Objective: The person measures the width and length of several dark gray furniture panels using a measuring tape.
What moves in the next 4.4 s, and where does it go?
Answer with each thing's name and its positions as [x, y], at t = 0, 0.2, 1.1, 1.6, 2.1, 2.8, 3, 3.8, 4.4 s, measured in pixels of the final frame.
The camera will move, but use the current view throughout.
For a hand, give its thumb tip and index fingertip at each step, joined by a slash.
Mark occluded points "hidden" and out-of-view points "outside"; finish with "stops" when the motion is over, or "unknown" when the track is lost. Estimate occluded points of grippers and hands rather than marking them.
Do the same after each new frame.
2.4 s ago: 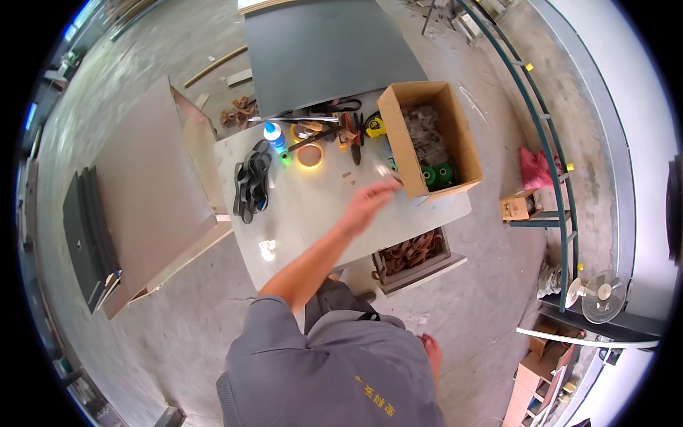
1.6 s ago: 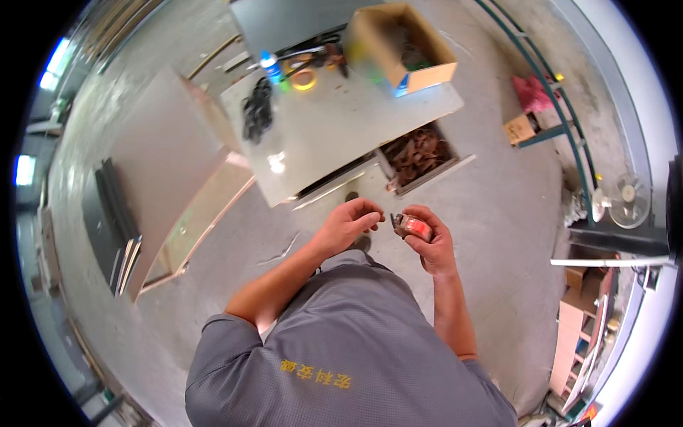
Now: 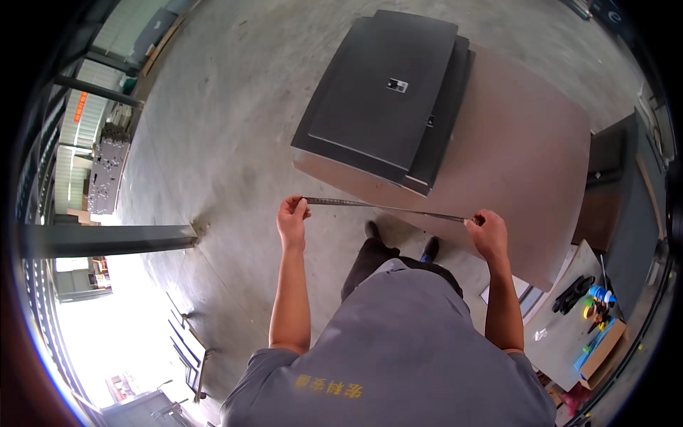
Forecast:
red tape measure: [476, 221] [458, 196] [448, 173] [447, 175] [448, 175] [441, 180] [422, 178] [461, 235] [518, 278]
narrow dark gray panel: [386, 85] [386, 85] [386, 85] [386, 85] [386, 85] [386, 85] [394, 92] [439, 116] [516, 175]
left hand: [304, 199]/[303, 197] [301, 163]/[299, 162] [317, 134]/[313, 131] [315, 134]/[312, 131] [316, 133]/[312, 130] [319, 136]/[314, 128] [322, 139]/[315, 128] [382, 148]/[383, 138] [469, 187]/[466, 180]
right hand: [470, 224]/[477, 222] [453, 198]/[461, 199] [445, 175]/[451, 177] [443, 175]/[450, 177] [444, 175]/[450, 176] [434, 178]/[436, 183] [417, 175]/[417, 181] [465, 214]/[461, 218] [528, 266]/[522, 270]

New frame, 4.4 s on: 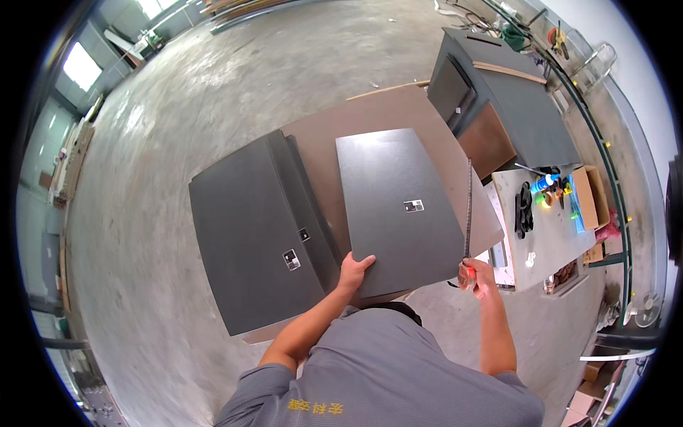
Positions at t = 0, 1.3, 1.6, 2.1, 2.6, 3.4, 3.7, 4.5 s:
red tape measure: [467, 274] [326, 312] [326, 311] [323, 306] [332, 310] [350, 287] stops
dark gray panel with corner label: [254, 230] [248, 242] [247, 241] [247, 241] [244, 250] stops
left hand: [372, 256]/[366, 250] [240, 327]/[224, 305] [240, 326]/[223, 302] [240, 326]/[223, 303] [246, 317]/[246, 310] [228, 320]/[230, 320] stops
right hand: [467, 259]/[464, 266] [317, 304]/[322, 307] [314, 301]/[320, 304] [314, 299]/[320, 300] [329, 307]/[334, 307] [343, 289]/[349, 284] stops

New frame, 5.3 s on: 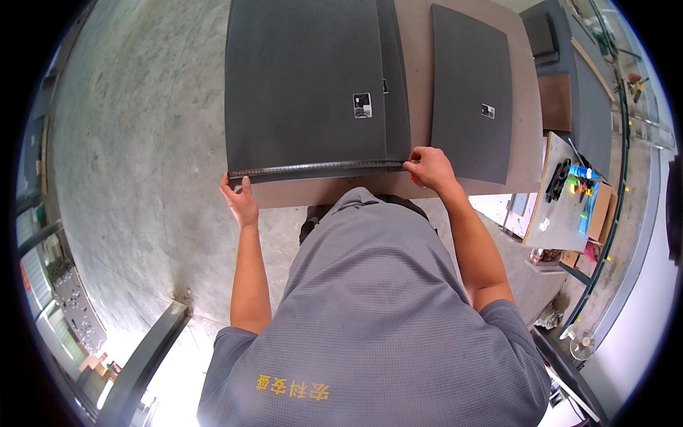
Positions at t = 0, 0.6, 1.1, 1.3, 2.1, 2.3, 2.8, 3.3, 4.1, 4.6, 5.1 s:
red tape measure: [413, 164] [414, 169] [396, 167] [396, 164] [394, 161] [393, 161] [393, 161] [395, 161] [395, 156] [395, 155] [418, 163]
left hand: [246, 176]/[230, 173] [238, 176]/[228, 177] [233, 184]/[221, 183] [232, 187]/[222, 185] [231, 188]/[221, 185] [231, 187]/[221, 185] [231, 187]/[221, 185] [229, 190]/[219, 186] [229, 198]/[215, 194] [229, 189]/[220, 186] [231, 183]/[220, 181]
right hand: [408, 166]/[413, 163] [408, 167]/[412, 168] [388, 165]/[399, 168] [387, 163]/[394, 167] [388, 165]/[390, 166] [388, 165]/[391, 166] [388, 164]/[391, 166] [388, 166]/[391, 166] [390, 167]/[397, 168] [393, 165]/[399, 167] [396, 158]/[399, 166]

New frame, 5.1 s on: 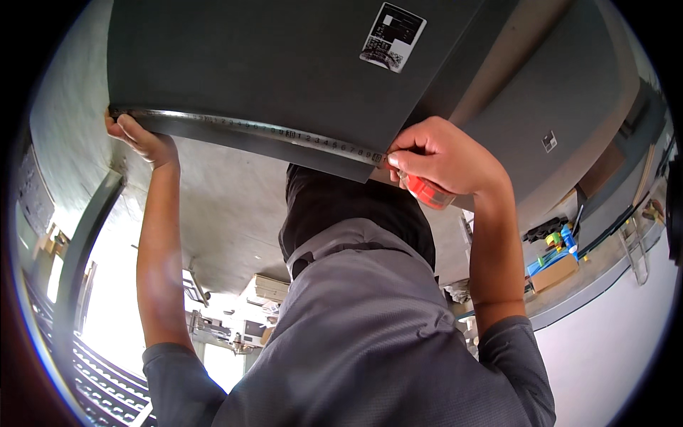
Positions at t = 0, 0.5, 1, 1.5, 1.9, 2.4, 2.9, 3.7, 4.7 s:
red tape measure: [427, 190] [421, 180] [393, 160] [392, 155] [397, 165] [401, 166] [380, 182] [396, 205] [398, 180]
dark gray panel with corner label: [277, 48] [277, 48] [277, 48] [277, 48] [277, 48] [277, 48] outside outside outside
left hand: [122, 116]/[115, 105] [128, 110]/[119, 101] [137, 93]/[131, 84] [140, 87]/[136, 77] [138, 88]/[133, 78] [138, 86]/[136, 76] [138, 85]/[137, 72] [201, 157]/[185, 126] [197, 146]/[177, 114]
right hand: [398, 160]/[395, 169] [390, 153]/[388, 162] [393, 149]/[389, 151] [392, 153]/[389, 150] [393, 154]/[396, 152] [397, 155]/[404, 157] [383, 155]/[380, 154] [409, 184]/[402, 185] [411, 159]/[404, 160]

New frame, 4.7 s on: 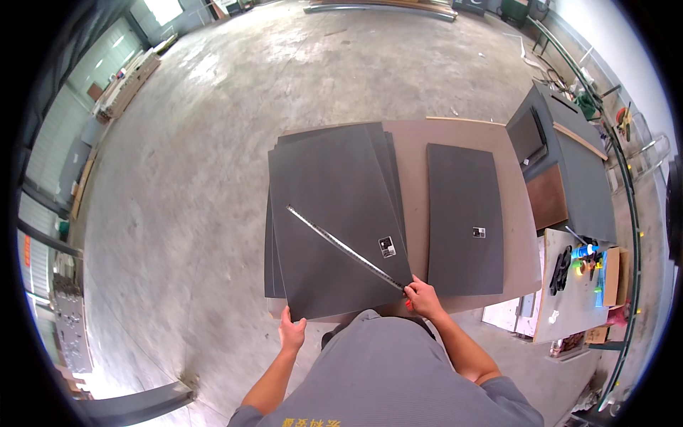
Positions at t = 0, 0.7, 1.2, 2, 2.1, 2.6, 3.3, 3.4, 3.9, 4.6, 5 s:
red tape measure: [409, 302] [445, 291] [414, 293] [441, 324] [441, 314] [475, 315] [521, 308] [523, 299] [491, 294] [441, 296] [434, 285]
dark gray panel with corner label: [335, 216] [333, 213] [331, 214] [352, 263] [356, 262] [400, 256] [468, 246] [469, 240] [470, 224] stops
left hand: [305, 318]/[290, 305] [291, 289]/[287, 294] [286, 290]/[281, 294] [313, 313]/[316, 309] [318, 309]/[318, 305] [358, 303]/[355, 302] [432, 278]/[423, 282] [434, 270]/[425, 272] [477, 287]/[476, 286] [260, 290]/[259, 290] [276, 286]/[273, 288]
right hand: [406, 288]/[406, 293] [448, 266]/[436, 276] [404, 279]/[406, 286] [425, 310]/[429, 307] [425, 301]/[427, 303] [462, 304]/[464, 309] [515, 293]/[512, 300] [515, 284]/[513, 292] [478, 285]/[478, 256] [424, 288]/[427, 290] [425, 278]/[430, 281]

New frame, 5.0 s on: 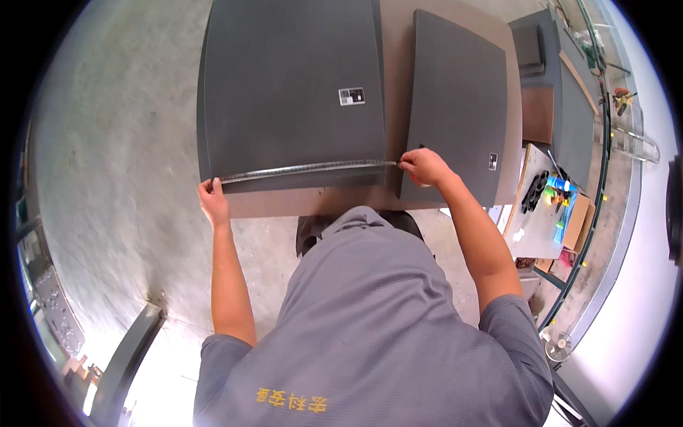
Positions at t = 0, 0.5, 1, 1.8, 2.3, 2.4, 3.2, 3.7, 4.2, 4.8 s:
red tape measure: [414, 176] [415, 175] [402, 175] [399, 172] [400, 187] [399, 187] [394, 201] [396, 183] [395, 213] [407, 219]
wide dark gray panel: [292, 80] [292, 80] [292, 80] [292, 80] [292, 80] [292, 80] [297, 81] [293, 76] [294, 96] [302, 105]
left hand: [215, 177]/[211, 181] [215, 179]/[211, 181] [214, 178]/[210, 177] [216, 179]/[213, 179] [215, 179]/[212, 180] [215, 177]/[211, 178] [228, 190]/[220, 187] [228, 182]/[220, 181] [228, 195]/[224, 206] [233, 191]/[232, 195]
right hand: [403, 165]/[408, 170] [401, 164]/[409, 170] [397, 166]/[393, 159] [394, 163]/[389, 155] [378, 165]/[386, 159] [377, 159]/[387, 156] [381, 173]/[388, 172] [381, 159]/[387, 163] [379, 190]/[387, 191] [396, 192]/[396, 194]

